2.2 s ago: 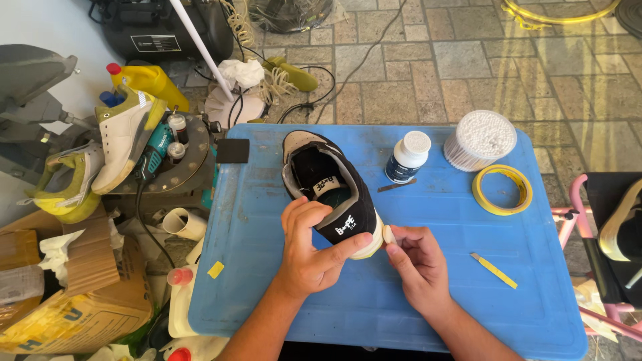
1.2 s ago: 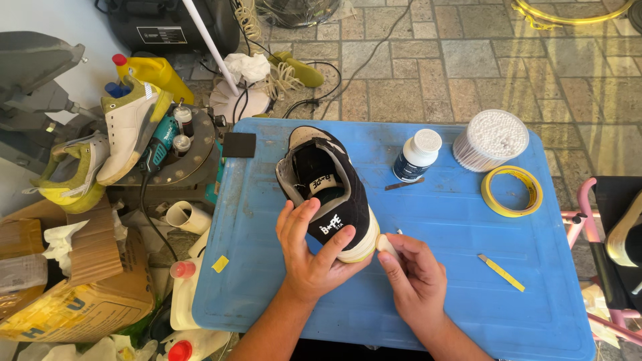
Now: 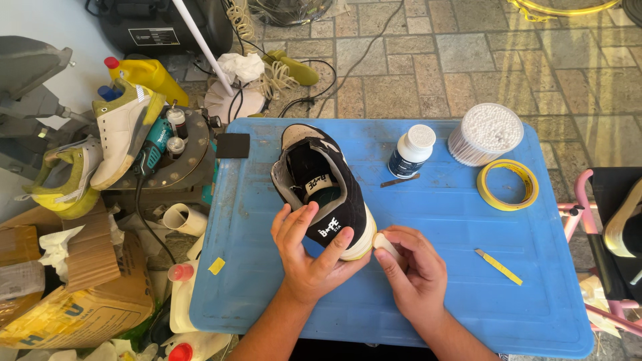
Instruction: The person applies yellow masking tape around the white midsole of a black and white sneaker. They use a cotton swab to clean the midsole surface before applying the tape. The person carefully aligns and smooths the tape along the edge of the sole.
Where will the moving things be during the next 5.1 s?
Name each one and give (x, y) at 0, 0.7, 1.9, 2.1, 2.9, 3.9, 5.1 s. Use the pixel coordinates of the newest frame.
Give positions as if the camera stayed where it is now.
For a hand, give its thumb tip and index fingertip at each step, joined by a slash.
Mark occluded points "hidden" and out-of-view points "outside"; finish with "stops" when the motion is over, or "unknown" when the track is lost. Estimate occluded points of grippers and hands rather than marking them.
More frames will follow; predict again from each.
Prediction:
black and white sneaker: (323, 191) (320, 193) (320, 191) (321, 191) (329, 186) (296, 203) (292, 221)
wooden-handled paintbrush: (387, 248) (388, 246) (381, 236) (381, 237) (383, 254) (404, 243) (378, 244)
left hand: (370, 243)/(349, 231) (368, 245)/(341, 234) (367, 243)/(343, 232) (366, 244)/(344, 232) (374, 233)/(330, 200) (340, 238)/(351, 182) (343, 241)/(342, 173)
right hand: (378, 256)/(384, 238) (380, 254)/(384, 234) (382, 245)/(380, 226) (383, 247)/(381, 227) (374, 258)/(382, 240) (397, 236)/(400, 213) (373, 257)/(378, 237)

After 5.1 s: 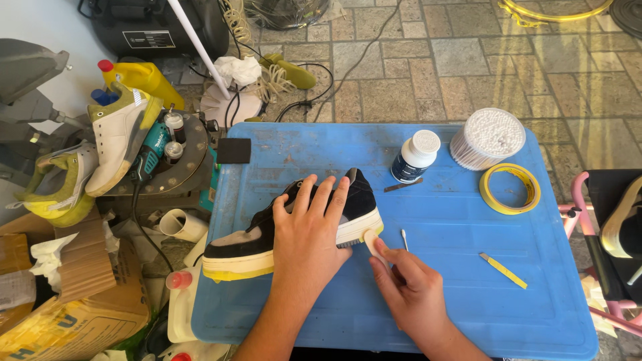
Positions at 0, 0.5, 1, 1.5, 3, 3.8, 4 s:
black and white sneaker: (293, 229) (295, 228) (301, 234) (342, 239) (340, 238) (332, 239) (333, 241)
wooden-handled paintbrush: (379, 251) (373, 252) (440, 249) (439, 246) (435, 249) (452, 232) (454, 233)
left hand: (345, 249)/(343, 180) (344, 248)/(343, 179) (353, 262)/(364, 186) (324, 265)/(319, 240) (275, 250)/(262, 244) (276, 255)/(260, 239) (302, 282)/(291, 234)
right hand: (374, 264)/(379, 244) (369, 263)/(375, 247) (417, 233)/(420, 204) (418, 231)/(417, 213) (416, 232)/(418, 212) (432, 239)/(441, 216) (450, 244)/(454, 214)

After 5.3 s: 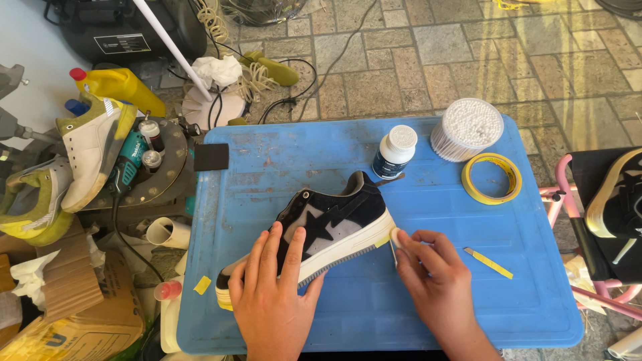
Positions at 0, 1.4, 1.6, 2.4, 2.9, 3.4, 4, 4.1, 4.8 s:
black and white sneaker: (313, 239) (311, 221) (310, 221) (315, 215) (305, 218) (310, 247) (330, 256) (330, 256) (370, 291)
wooden-handled paintbrush: (399, 242) (395, 230) (400, 230) (403, 233) (455, 232) stops
roll of yellow masking tape: (492, 178) (492, 178) (492, 178) (492, 178) (492, 178) (478, 182) (484, 173) (490, 172) (467, 167)
left hand: (321, 271)/(298, 229) (316, 257)/(288, 210) (315, 255)/(287, 211) (279, 274)/(268, 259) (266, 287)/(252, 254) (298, 318)/(266, 279) (316, 201)/(298, 168) (322, 205)/(309, 172) (341, 313)/(318, 296)
right hand: (397, 256)/(398, 234) (376, 227)/(389, 221) (374, 229)/(387, 220) (378, 226)/(390, 219) (413, 240)/(420, 211) (464, 218)/(471, 196) (477, 196)/(485, 189) (484, 194)/(490, 189) (496, 192)/(491, 179)

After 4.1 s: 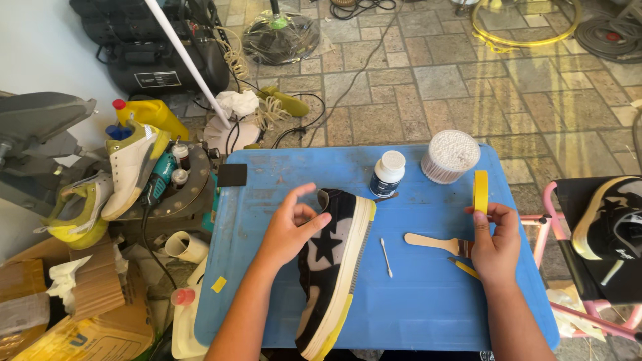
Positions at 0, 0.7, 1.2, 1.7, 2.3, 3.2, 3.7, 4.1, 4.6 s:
black and white sneaker: (333, 266) (369, 303) stops
wooden-handled paintbrush: (445, 245) (445, 245) (439, 237) (430, 226) (422, 202) stops
roll of yellow masking tape: (480, 193) (457, 187) (392, 227) (337, 195) (337, 197) (342, 225) (347, 230) (351, 231) (352, 232)
yellow craft blade: (465, 269) (465, 269) (465, 269) (465, 269) (465, 269) (461, 242) (368, 222) stops
left hand: (326, 218)/(314, 188) (341, 323)/(320, 306) (371, 253)/(372, 222) (333, 221)/(334, 183) (338, 225)/(343, 192) (341, 232)/(348, 220) (351, 236)/(354, 217) (356, 238)/(359, 221) (355, 239)/(359, 222)
right hand: (475, 213)/(481, 209) (483, 209)/(478, 198) (417, 225)/(410, 204) (424, 242)/(425, 232) (477, 259)/(483, 253) (460, 261)/(456, 246) (372, 242)/(364, 230) stops

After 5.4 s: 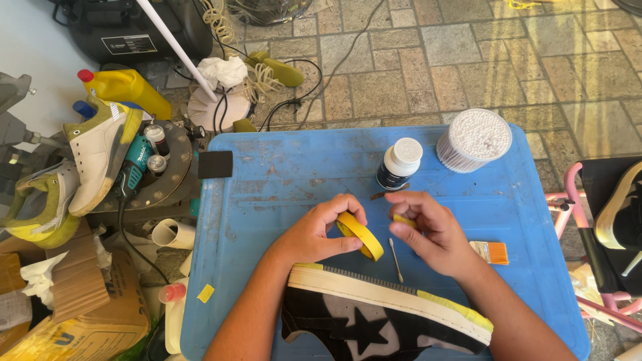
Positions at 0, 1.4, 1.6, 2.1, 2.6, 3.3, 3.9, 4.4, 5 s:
black and white sneaker: (380, 318) (380, 318) (380, 318) (380, 318) (380, 318) (385, 327) (420, 333) stops
roll of yellow masking tape: (359, 236) (381, 234) (385, 238) (407, 230) (447, 215) (443, 201) (427, 207) stops
yellow craft blade: (403, 220) (415, 212) (410, 214) (430, 206) (465, 191) (453, 227) (440, 230) (429, 233) (437, 234)
left hand: (360, 247)/(360, 225) (340, 219)/(350, 205) (352, 235)/(364, 214) (370, 228)/(371, 223) (402, 239)/(397, 216) (381, 289)/(367, 263) (386, 252)/(386, 229) (413, 246)/(412, 223) (404, 225)/(402, 213)
right hand: (393, 231)/(387, 208) (394, 223)/(385, 212) (395, 221)/(384, 208) (410, 213)/(413, 207) (449, 197)/(454, 185) (449, 232)/(445, 220) (430, 240)/(432, 228) (437, 243)/(442, 235) (429, 237)/(434, 230)

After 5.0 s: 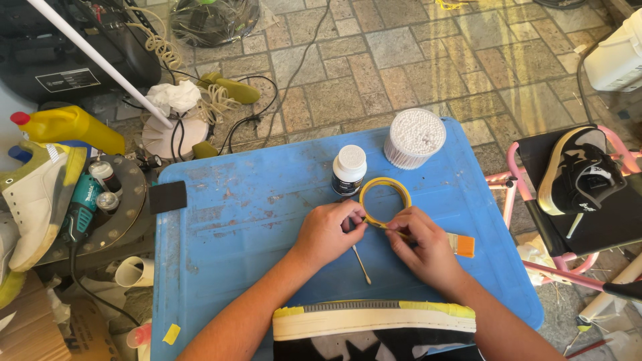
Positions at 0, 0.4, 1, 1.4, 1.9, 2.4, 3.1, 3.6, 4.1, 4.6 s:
roll of yellow masking tape: (384, 203) (384, 201) (383, 200) (383, 201) (383, 201) (384, 200) (383, 199) (386, 199) (383, 241) (385, 249)
yellow craft blade: (395, 232) (394, 237) (391, 235) (388, 233) (387, 233) (384, 235) (422, 205) (428, 210) (435, 216) (435, 216)
small snippet of yellow tape: hidden hidden hidden hidden (364, 225) (365, 227) (343, 222) (327, 220) hidden hidden
left hand: (364, 226)/(361, 215) (362, 224)/(357, 219) (363, 228)/(358, 225) (364, 229)/(359, 225) (365, 228)/(359, 225) (364, 230)/(360, 226) (326, 222)/(316, 221) (316, 235)/(312, 233) (346, 250)/(348, 243) (287, 276)/(305, 279)
right hand: (389, 235)/(393, 228) (383, 238)/(387, 228) (382, 237)/(383, 228) (380, 236)/(381, 228) (378, 237)/(380, 229) (377, 237)/(378, 229) (425, 215)/(428, 209) (400, 231)/(396, 212) (400, 265)/(394, 249) (409, 259)/(397, 254)

